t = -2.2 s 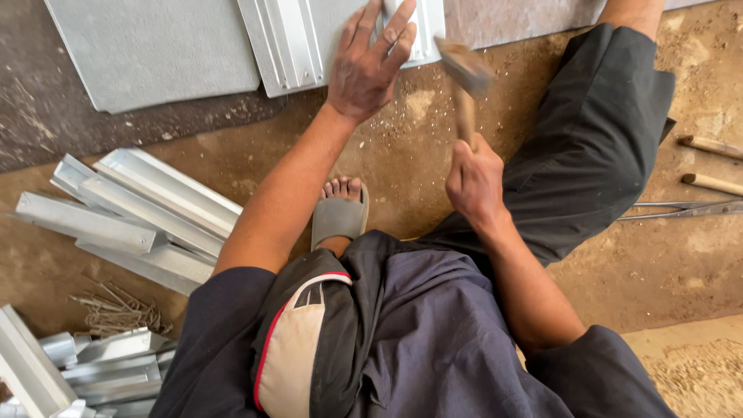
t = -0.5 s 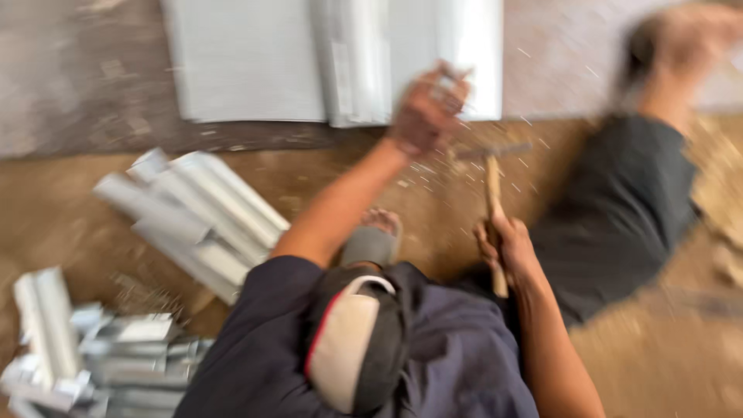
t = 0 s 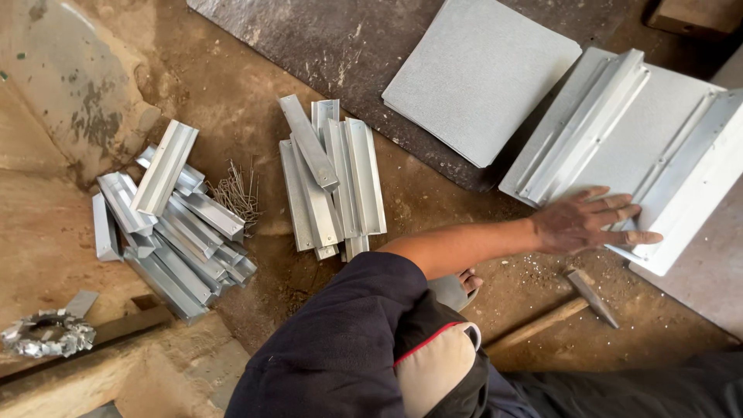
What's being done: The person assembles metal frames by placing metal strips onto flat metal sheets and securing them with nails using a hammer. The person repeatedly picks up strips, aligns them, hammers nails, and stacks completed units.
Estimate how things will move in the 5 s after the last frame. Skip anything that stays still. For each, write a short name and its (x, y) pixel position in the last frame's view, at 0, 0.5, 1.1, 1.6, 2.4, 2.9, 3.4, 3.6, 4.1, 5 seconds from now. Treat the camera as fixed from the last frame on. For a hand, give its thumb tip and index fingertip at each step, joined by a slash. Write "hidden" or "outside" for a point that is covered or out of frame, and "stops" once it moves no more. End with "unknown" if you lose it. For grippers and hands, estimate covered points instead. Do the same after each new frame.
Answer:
wooden-handled hammer: (553, 317) (553, 317) (553, 317) (553, 317) (553, 317) (553, 317) (553, 317) (553, 317) (574, 358) (633, 337)
metal sheet with two attached strips: (633, 157) (660, 162) (613, 197) (653, 165) (620, 202) (616, 204) (609, 204) (608, 206) (609, 204) (605, 214)
left hand: (629, 229)/(675, 234) (610, 234)/(640, 235) (579, 225)/(630, 236) (579, 229)/(643, 238) (581, 219)/(651, 235) (578, 220)/(645, 236) (577, 224)/(634, 239) (577, 223)/(634, 240) (577, 226)/(637, 238) (584, 230)/(640, 239)
right hand: (683, 379)/(682, 396) outside (599, 288)/(602, 284) (606, 273)/(608, 268) (611, 263)/(613, 260) (643, 286)/(643, 279) (647, 282)/(633, 284) (643, 292)/(629, 289) (571, 339)/(569, 341) (617, 333)/(593, 343)

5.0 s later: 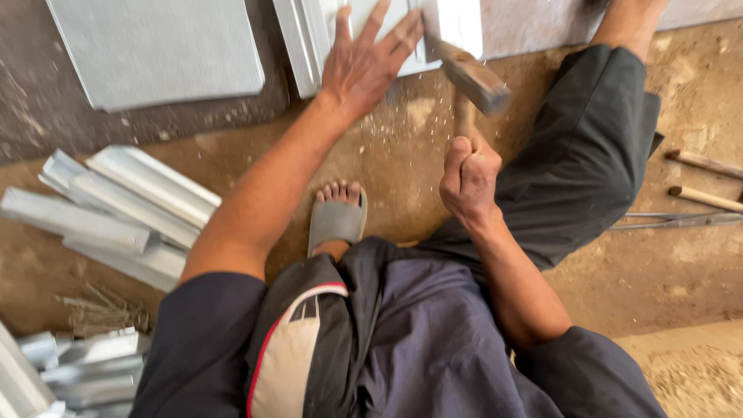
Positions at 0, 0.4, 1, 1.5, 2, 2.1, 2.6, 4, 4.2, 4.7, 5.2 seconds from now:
wooden-handled hammer: (466, 122) (465, 123) (479, 146) (456, 135) (440, 172) (440, 170) (433, 168) (433, 175) stops
metal sheet with two attached strips: (377, 26) (374, 28) (380, 26) (376, 12) outside outside outside outside stops
flat square metal sheet: (159, 44) (159, 44) (159, 44) (159, 44) (159, 44) (159, 44) (159, 44) outside (132, 4) outside (420, 23)
left hand: (376, 56)/(418, 23) (372, 52)/(420, 23) (374, 54)/(420, 25) (375, 57)/(419, 22) (326, 25)/outside outside outside (101, 48)/(54, 50) (86, 47)/(40, 50) (190, 6)/(187, 10) (271, 47)/(256, 33)
right hand: (453, 130)/(449, 151) (475, 135)/(452, 166) (462, 138)/(452, 158) (456, 143)/(451, 170) (427, 170)/(438, 185) (427, 170)/(439, 184) (421, 165)/(437, 181) (420, 171)/(436, 184) (422, 171)/(437, 176) (443, 148)/(453, 131) (432, 164)/(444, 153)

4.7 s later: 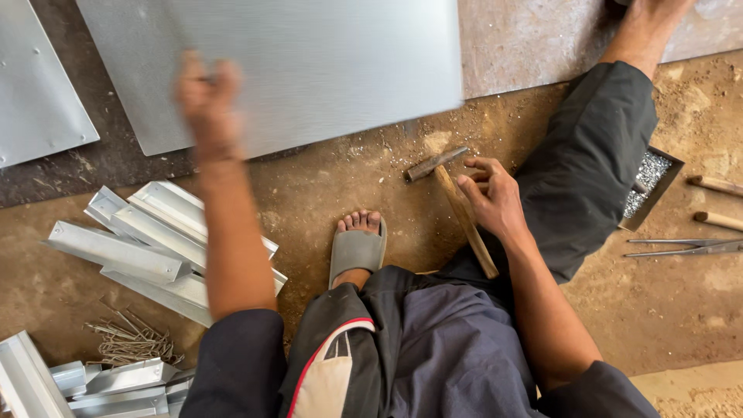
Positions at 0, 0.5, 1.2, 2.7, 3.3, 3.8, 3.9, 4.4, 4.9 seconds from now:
flat square metal sheet: (319, 56) (437, 66) (437, 66) (439, 61) (475, 59) (473, 39) (469, 17) outside outside
folded metal strip: (116, 252) (116, 252) (116, 252) (380, 60) (408, 63) (410, 46) (406, 27) outside outside
left hand: (232, 63)/(229, 66) (300, 93)/(286, 80) (133, 246)/(71, 270) (370, 45)/(352, 18) (421, 71)/(418, 42) (428, 67)/(433, 27) (428, 63)/(432, 24) (428, 63)/(435, 22) (431, 64)/(437, 19)
right hand: (462, 180)/(471, 163) (452, 195)/(463, 184) (437, 202)/(459, 199) (403, 114)/(405, 91) (427, 107)/(431, 74) (431, 105)/(439, 74) (434, 104)/(441, 71) (432, 98)/(434, 70) (431, 100)/(435, 74)

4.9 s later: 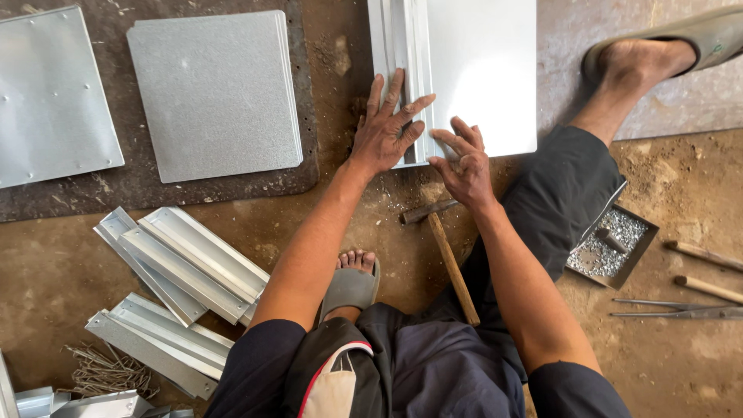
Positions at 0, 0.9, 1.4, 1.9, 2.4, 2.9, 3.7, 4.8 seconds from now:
flat square metal sheet: (455, 72) (464, 113) (454, 127) (458, 93) (460, 123) (459, 129) stops
folded metal strip: (407, 75) (412, 114) (407, 124) (409, 95) (408, 121) stops
left hand: (427, 131)/(434, 96) (425, 144)/(426, 107) (414, 159)/(420, 158) (417, 154)/(425, 152) (418, 154)/(425, 155) (425, 162)/(423, 156) (432, 166)/(428, 149) (421, 165)/(422, 159)
right hand: (427, 160)/(430, 139) (426, 165)/(432, 142) (543, 179)/(544, 176) (576, 251)/(576, 250) (610, 237)/(605, 236) (433, 186)/(436, 180) (447, 168)/(446, 166) (427, 263)/(444, 254)

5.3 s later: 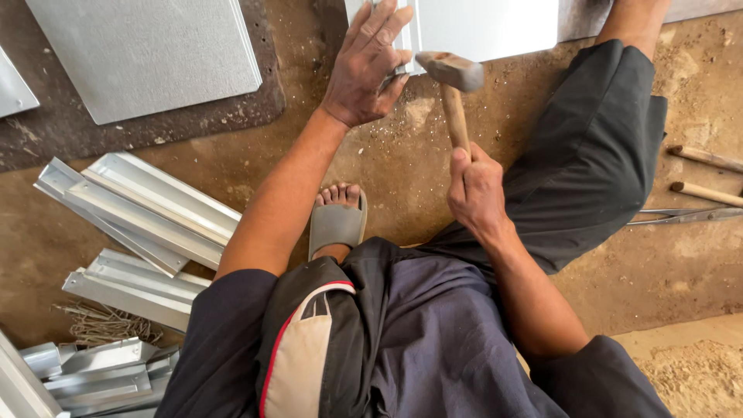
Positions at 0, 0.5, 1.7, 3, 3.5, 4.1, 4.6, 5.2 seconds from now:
wooden-handled hammer: (459, 128) (466, 142) (474, 152) (447, 166) stops
flat square metal sheet: (459, 21) (457, 26) (453, 12) outside outside (455, 20) (451, 26) (447, 32)
folded metal strip: (395, 21) (395, 27) (388, 17) outside outside (401, 20) (400, 24) (399, 29)
left hand: (402, 71)/(402, 58) (403, 71)/(404, 58) (405, 59)/(402, 42) (403, 8)/outside outside outside unknown
right hand: (456, 148)/(459, 171) (451, 148)/(454, 168) (468, 156)/(463, 188) (595, 144)/(596, 149) (540, 124)/(544, 122) (397, 90)/(397, 85) (394, 79)/(391, 76) (444, 69)/(438, 72)

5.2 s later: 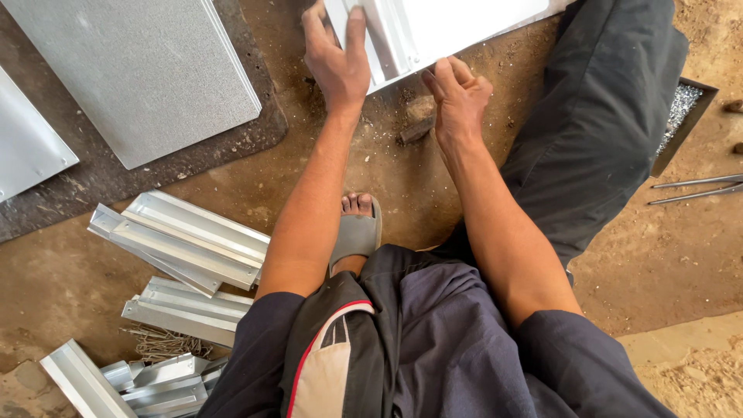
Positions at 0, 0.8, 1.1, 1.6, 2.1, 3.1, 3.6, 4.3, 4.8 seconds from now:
wooden-handled hammer: (446, 168) (459, 162) (452, 138) (414, 119) (411, 118) (419, 115) (481, 102) (443, 174) (443, 174)
flat square metal sheet: (435, 21) outside outside outside outside outside outside outside outside
folded metal strip: (384, 29) outside outside (386, 8) (391, 10) (391, 7) (393, 10) (389, 10) outside
left hand: (356, 2)/outside outside outside outside outside outside outside outside/(348, 2) (366, 8)/outside
right hand: (441, 60)/(436, 64) (442, 170)/(464, 167) (458, 152)/(459, 175) (434, 140)/(448, 163) (427, 136)/(443, 163) (436, 137)/(442, 155) (467, 152)/(462, 168) (538, 139)/(545, 125) (615, 129)/(617, 128)

